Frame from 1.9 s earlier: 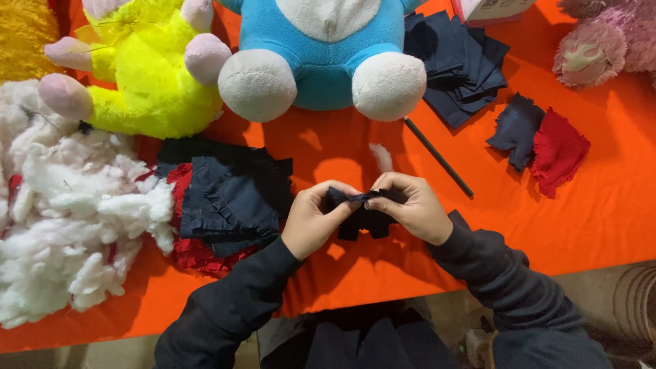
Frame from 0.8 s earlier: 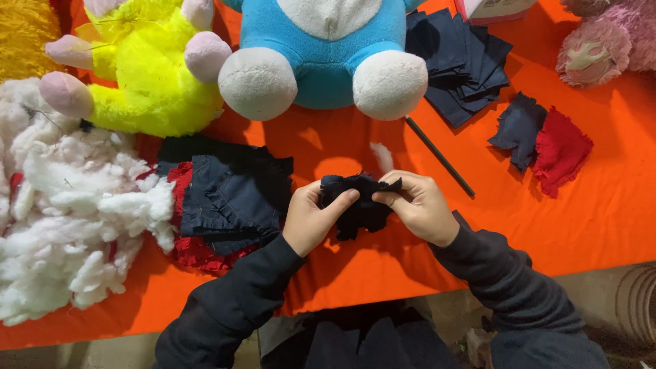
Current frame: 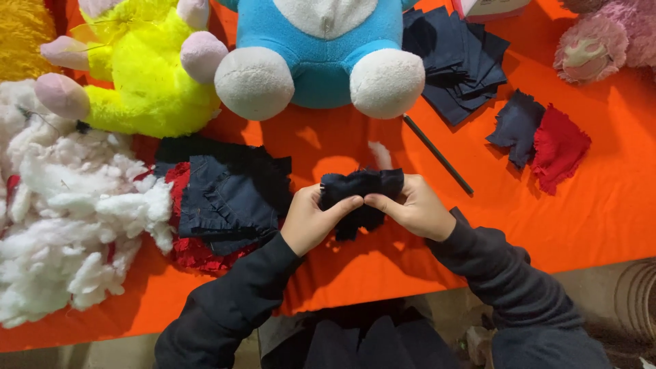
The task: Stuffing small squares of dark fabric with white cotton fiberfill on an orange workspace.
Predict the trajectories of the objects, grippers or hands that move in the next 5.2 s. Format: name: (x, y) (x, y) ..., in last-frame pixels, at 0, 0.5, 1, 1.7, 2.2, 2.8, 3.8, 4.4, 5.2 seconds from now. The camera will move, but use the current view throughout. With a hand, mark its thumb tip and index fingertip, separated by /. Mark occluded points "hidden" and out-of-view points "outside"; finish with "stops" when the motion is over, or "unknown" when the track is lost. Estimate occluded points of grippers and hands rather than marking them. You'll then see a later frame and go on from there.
dark navy fabric pouch: (361, 193) (363, 187) (326, 163) (328, 167) (328, 167) (328, 167) (348, 178) (353, 176) (348, 168)
white cotton tuft: (380, 154) (380, 154) (380, 158) (367, 186) (358, 196) (336, 184) (372, 202) stops
small white cotton piece: hidden hidden hidden hidden hidden (413, 151) (394, 166) (390, 167) hidden
left hand: (362, 198)/(358, 196) (367, 199)/(357, 190) (316, 158)/(322, 150) (365, 199)/(348, 163) (359, 196)/(362, 189) (348, 187)/(344, 171) (339, 186)/(332, 152) (341, 182)/(355, 165) (355, 190)/(353, 199)
right hand: (361, 194)/(359, 192) (369, 189)/(368, 185) (385, 163)/(381, 149) (370, 189)/(376, 170) (368, 196)/(369, 189) (415, 146)/(419, 140) (391, 169)/(401, 159) (395, 163)/(397, 158) (378, 184)/(367, 185)

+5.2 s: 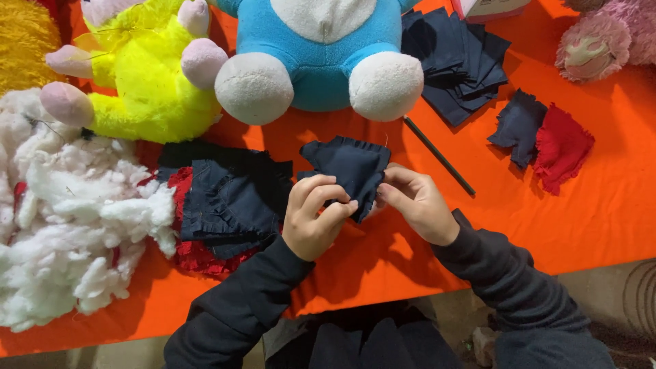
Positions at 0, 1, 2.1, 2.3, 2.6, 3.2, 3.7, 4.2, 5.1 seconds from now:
dark navy fabric pouch: (348, 172) (366, 165) (358, 189) (358, 206) (350, 195) (344, 193) (358, 189) (354, 189) (356, 195)
left hand: (355, 194)/(353, 203) (358, 191)/(360, 185) (353, 199)/(320, 152) (363, 203)/(357, 166) (357, 190)/(342, 180) (355, 188)/(337, 187) (365, 193)/(354, 181) (358, 192)/(350, 178) (361, 201)/(357, 190)
right hand: (379, 187)/(368, 188) (364, 206)/(364, 193) (371, 201)/(374, 200) (372, 204)/(375, 203) (375, 190)/(379, 186) (366, 202)/(366, 188) (379, 185)/(381, 180) (370, 194)/(373, 179) (368, 200)/(372, 188)

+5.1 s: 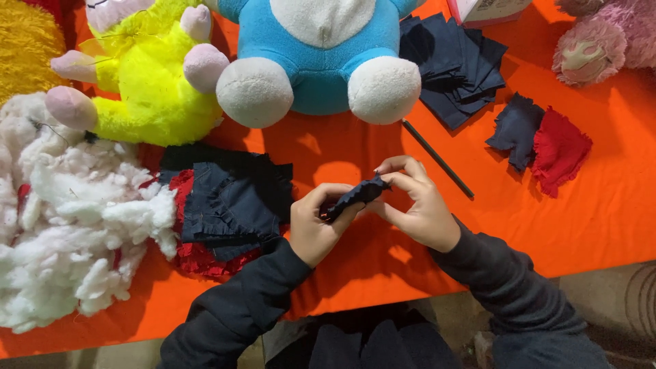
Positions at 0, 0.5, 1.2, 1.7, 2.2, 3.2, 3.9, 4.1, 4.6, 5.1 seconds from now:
dark navy fabric pouch: (356, 197) (357, 204) (360, 205) (363, 210) (363, 213) (357, 201) (348, 196) (331, 199) (330, 181) (330, 181)
white cotton tuft: (366, 222) (366, 222) (366, 222) (366, 222) (366, 222) (366, 222) (366, 222) (369, 213) (372, 186) (367, 198)
left hand: (361, 203)/(357, 192) (359, 203)/(355, 193) (362, 208)/(356, 211) (357, 199)/(358, 194) (362, 199)/(362, 191) (353, 187)/(348, 187) (347, 177)/(345, 180) (337, 172)/(316, 166) (364, 205)/(341, 164) (365, 205)/(364, 200)
right hand: (368, 202)/(372, 190) (379, 197)/(369, 188) (374, 212)/(361, 204) (371, 214)/(366, 204) (373, 202)/(377, 195) (370, 192)/(365, 198) (384, 186)/(366, 180) (374, 208)/(369, 189) (383, 183)/(381, 166) (380, 187)/(382, 180)

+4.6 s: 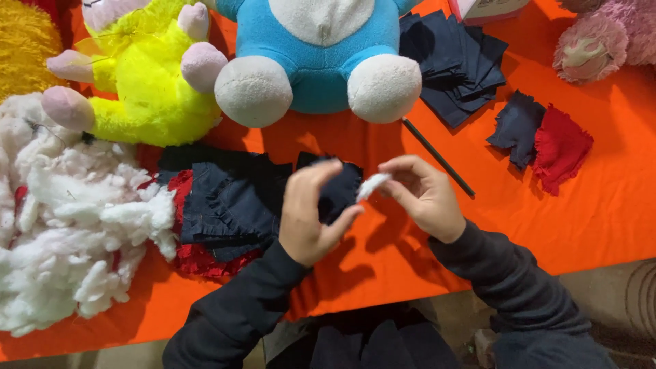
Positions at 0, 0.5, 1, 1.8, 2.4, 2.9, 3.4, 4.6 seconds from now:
dark navy fabric pouch: (334, 187) (334, 187) (334, 187) (334, 187) (334, 187) (334, 187) (334, 187) (347, 183)
white cotton tuft: (372, 186) (368, 197) (384, 187) (371, 193) (359, 204) (366, 200) (361, 214) (366, 231)
left hand: (364, 205)/(341, 163) (365, 205)/(364, 200) (376, 217)/(375, 189) (363, 204)/(362, 201) (360, 201)/(362, 201) (362, 201)/(360, 196) (372, 213)/(375, 211) (356, 198)/(340, 176)
right hand: (383, 183)/(381, 165) (380, 186)/(382, 180) (406, 162)/(407, 158) (382, 184)/(382, 179) (373, 195)/(370, 193) (364, 207)/(361, 184) (398, 173)/(392, 171) (394, 179)/(376, 168)

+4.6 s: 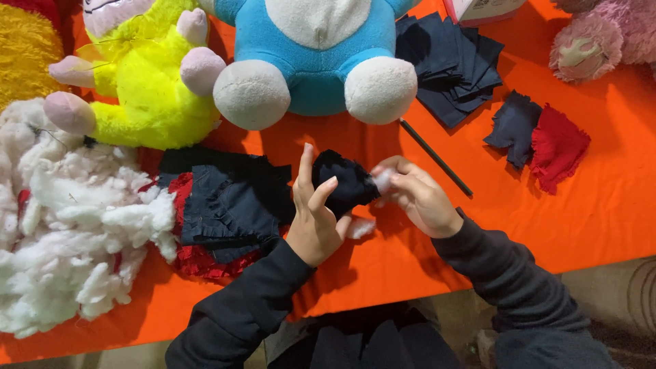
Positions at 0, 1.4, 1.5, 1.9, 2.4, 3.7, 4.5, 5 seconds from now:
dark navy fabric pouch: (342, 183) (345, 201) (345, 201) (344, 196) (345, 197) (353, 197) (372, 222) (374, 220)
small white cotton piece: (384, 179) (387, 200) (386, 196) (371, 196) (379, 187) (375, 193) (384, 185) hidden
left hand: (354, 199)/(338, 177) (328, 195)/(339, 169) (324, 192)/(336, 165) (334, 188)/(333, 161) (341, 191)/(334, 164) (382, 218)/(338, 165) (339, 189)/(360, 187) (361, 197)/(363, 180)
right hand: (391, 179)/(374, 169) (389, 209)/(388, 198) (386, 199)/(383, 197) (367, 201)/(370, 191) (378, 190)/(390, 189) (368, 197)/(370, 192) (380, 193)/(371, 198) (377, 182)/(368, 197)

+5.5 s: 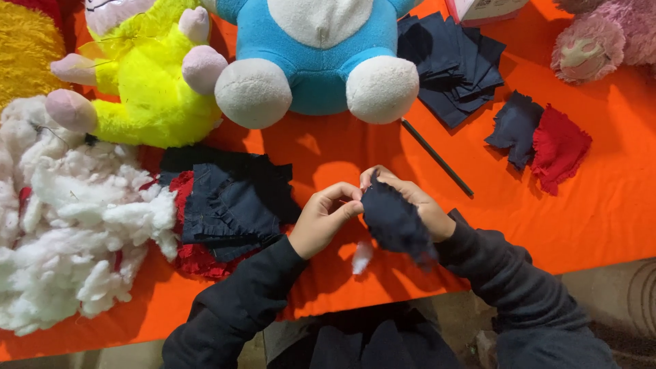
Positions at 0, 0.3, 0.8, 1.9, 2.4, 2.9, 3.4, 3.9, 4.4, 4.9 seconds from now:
dark navy fabric pouch: (394, 218) (340, 220) (339, 182) (340, 182) (341, 181) (340, 182) (343, 178) (343, 174) (342, 180) (345, 184)
left hand: (366, 202)/(367, 201) (363, 197)/(365, 195) (374, 200)/(354, 176) (365, 195)/(357, 177) (369, 190)/(350, 176) (357, 190)/(352, 182) (364, 190)/(352, 174) (368, 194)/(354, 176) (369, 196)/(356, 185) (364, 195)/(359, 182)
right hand: (377, 195)/(373, 209) (370, 206)/(365, 222) (380, 183)/(354, 179) (364, 198)/(367, 191) (373, 195)/(363, 183) (368, 203)/(361, 193) (370, 190)/(368, 178) (372, 188)/(372, 174) (370, 191)/(366, 180) (371, 194)/(367, 194)

